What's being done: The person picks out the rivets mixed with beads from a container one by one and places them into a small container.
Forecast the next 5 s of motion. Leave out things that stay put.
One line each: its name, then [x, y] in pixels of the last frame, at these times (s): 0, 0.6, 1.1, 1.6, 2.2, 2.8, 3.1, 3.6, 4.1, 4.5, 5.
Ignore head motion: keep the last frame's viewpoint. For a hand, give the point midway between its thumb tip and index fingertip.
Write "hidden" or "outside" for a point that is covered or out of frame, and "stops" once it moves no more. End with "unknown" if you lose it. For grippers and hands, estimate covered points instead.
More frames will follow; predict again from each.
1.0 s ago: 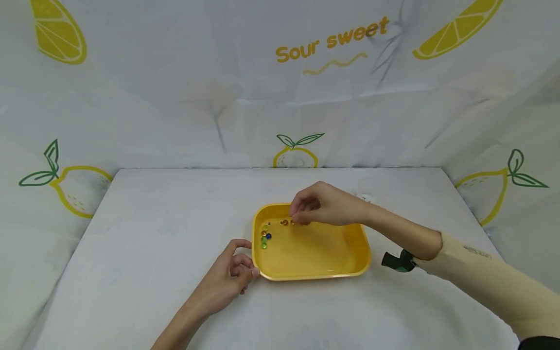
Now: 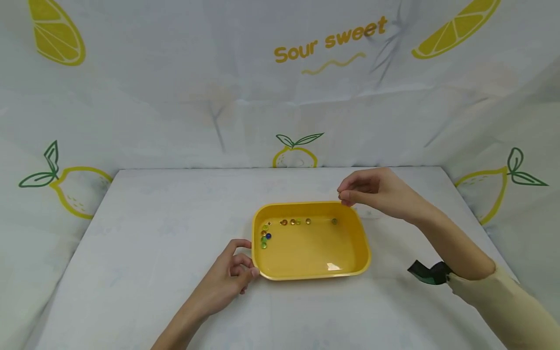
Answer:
small metal rivet: [339, 198] [367, 190] [374, 191] [374, 192] hidden hidden hidden hidden hidden hidden hidden
right hand: [349, 197] [376, 188] [383, 187] [383, 189] [382, 189] [381, 187] [379, 186] [375, 185] [364, 185] [346, 189] [321, 197]

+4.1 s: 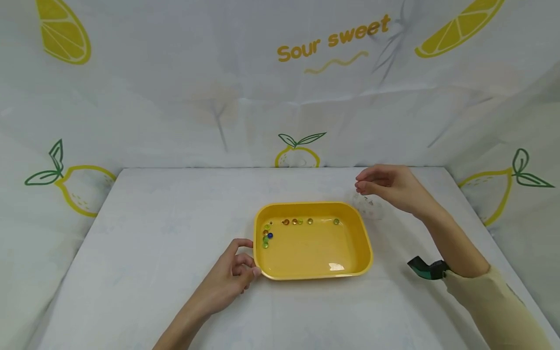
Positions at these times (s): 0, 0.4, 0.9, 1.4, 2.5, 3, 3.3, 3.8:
right hand: [366, 185] [348, 188] [323, 196] [300, 205] [288, 222] [290, 227] [291, 228] [292, 237]

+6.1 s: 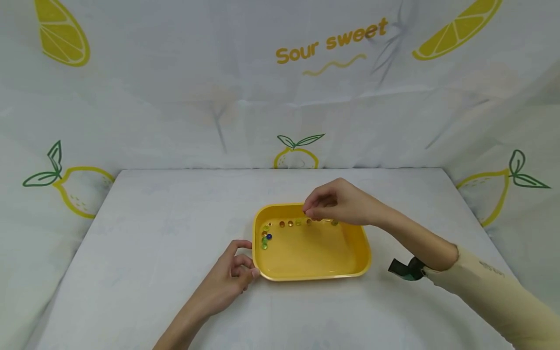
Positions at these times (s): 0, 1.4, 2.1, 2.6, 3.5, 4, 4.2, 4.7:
small metal rivet: [304, 213] [372, 192] [378, 191] hidden hidden hidden hidden hidden
right hand: [315, 216] [381, 189] [388, 186] [388, 188] [380, 187] [367, 186] [359, 187] [329, 196]

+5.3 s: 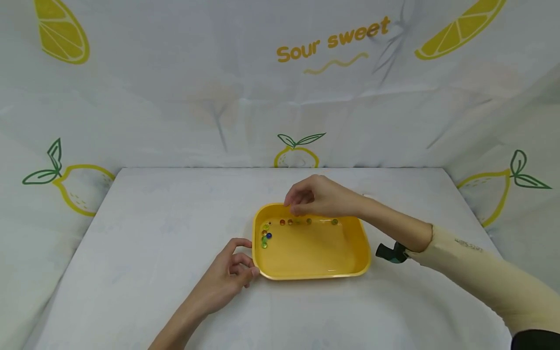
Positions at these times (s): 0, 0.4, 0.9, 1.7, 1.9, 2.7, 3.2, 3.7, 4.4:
small metal rivet: [270, 224] [270, 224] hidden hidden hidden [268, 245] hidden hidden hidden
blue glass bead: [269, 235] [269, 235] [269, 235] [269, 235] [269, 235] [270, 252] [269, 255] [270, 259] [272, 271]
right hand: [296, 212] [283, 217] [276, 228] [282, 231] [282, 231] [281, 246] [279, 252] [280, 257] [283, 253]

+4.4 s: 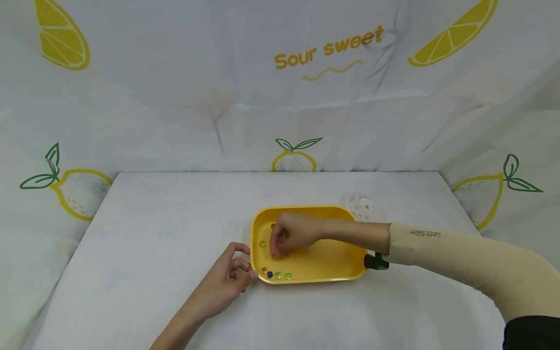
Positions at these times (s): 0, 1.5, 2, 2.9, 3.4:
small metal rivet: hidden [302, 218] [323, 206] [365, 199] [369, 197]
right hand: [281, 256] [313, 220] [333, 209] [375, 202] [380, 199]

